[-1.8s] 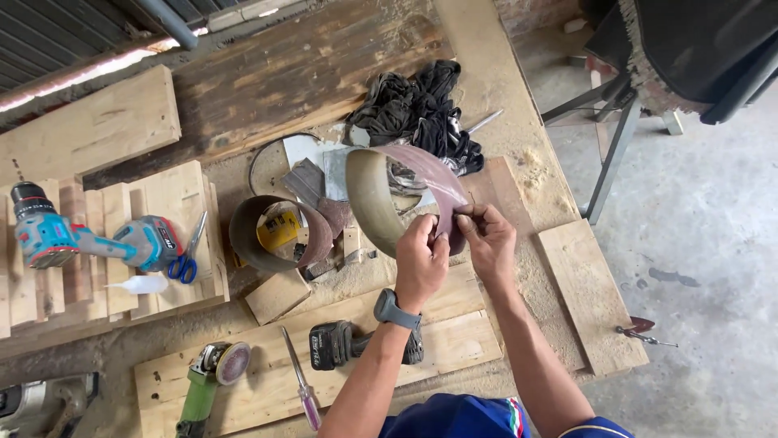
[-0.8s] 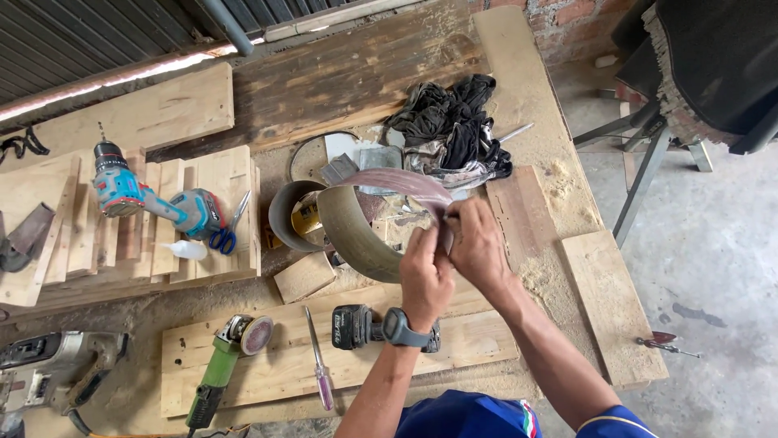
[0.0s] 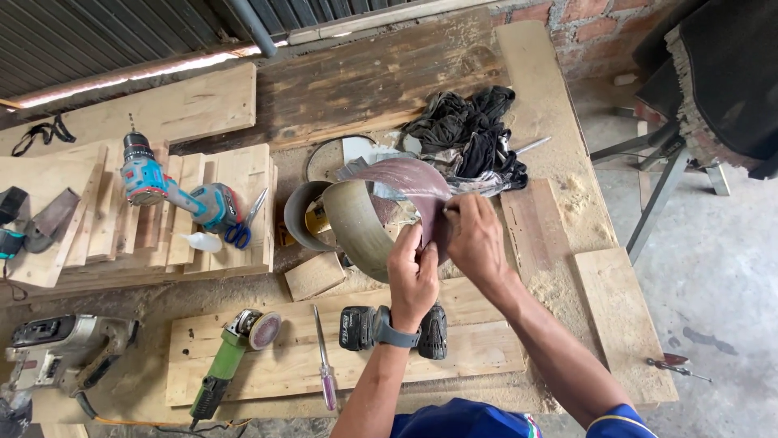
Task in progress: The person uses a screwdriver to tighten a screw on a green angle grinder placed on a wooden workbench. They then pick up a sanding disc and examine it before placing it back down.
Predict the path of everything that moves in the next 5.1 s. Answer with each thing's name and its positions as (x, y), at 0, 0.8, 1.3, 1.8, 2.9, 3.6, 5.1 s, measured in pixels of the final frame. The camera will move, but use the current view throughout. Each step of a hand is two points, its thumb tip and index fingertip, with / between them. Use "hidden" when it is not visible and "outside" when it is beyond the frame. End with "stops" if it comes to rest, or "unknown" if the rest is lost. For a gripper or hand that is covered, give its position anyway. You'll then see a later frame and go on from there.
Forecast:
maroon sanding belt loop with olive inside: (388, 220) (377, 220) (371, 220) (370, 225) (375, 210) (328, 233) (368, 217)
small black carbon brush: hidden (475, 205) (446, 212) (437, 214) hidden hidden (398, 203)
left hand: (428, 244)/(435, 238) (431, 255)/(434, 217) (436, 258)/(443, 212) (427, 259)/(433, 214) (398, 235)/(392, 190) (351, 257)/(336, 207) (377, 248)/(370, 209)
right hand: (449, 211)/(450, 210) (474, 207)/(468, 201) (455, 207)/(450, 208) (439, 210)/(440, 208) (394, 180)/(398, 179) (353, 201)/(360, 201) (401, 198)/(405, 195)

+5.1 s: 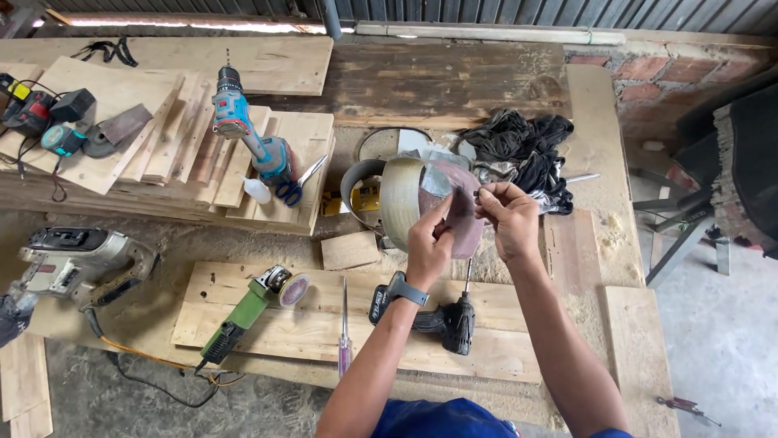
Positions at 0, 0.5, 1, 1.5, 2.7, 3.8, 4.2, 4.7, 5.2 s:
maroon sanding belt loop with olive inside: (429, 206) (430, 201) (456, 191) (463, 227) stops
small black carbon brush: (477, 195) hidden hidden hidden (225, 359) (236, 334) (239, 326) (234, 324) (228, 322)
left hand: (449, 231)/(454, 193) (460, 224)/(467, 191) (497, 222)/(501, 213) (435, 295)/(442, 283) (219, 353)/(221, 367) (243, 345)/(235, 331) (243, 346)/(234, 332) (237, 346)/(226, 329) (210, 331)/(217, 321)
right hand: (482, 191)/(484, 190) (481, 186)/(481, 184) (535, 214)/(539, 204) (458, 302)/(459, 279) (227, 361)/(232, 356) (238, 323)/(235, 324) (241, 324)/(239, 322) (233, 326)/(228, 325) (230, 317)/(228, 307)

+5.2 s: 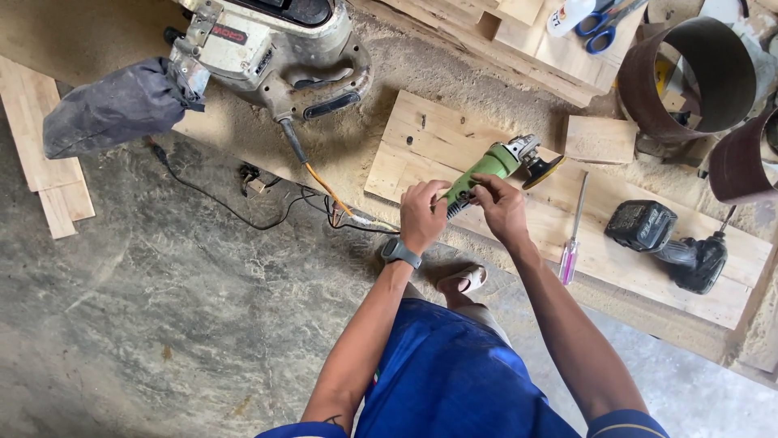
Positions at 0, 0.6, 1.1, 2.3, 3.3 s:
left hand: (441, 196)/(449, 186) (458, 191)/(456, 191) (454, 189)/(452, 189) (449, 189)/(445, 196) (460, 186)/(456, 198)
right hand: (475, 187)/(471, 175) (512, 261)/(512, 247) (536, 238)/(538, 229) (537, 231)/(540, 223) (534, 231)/(537, 221)

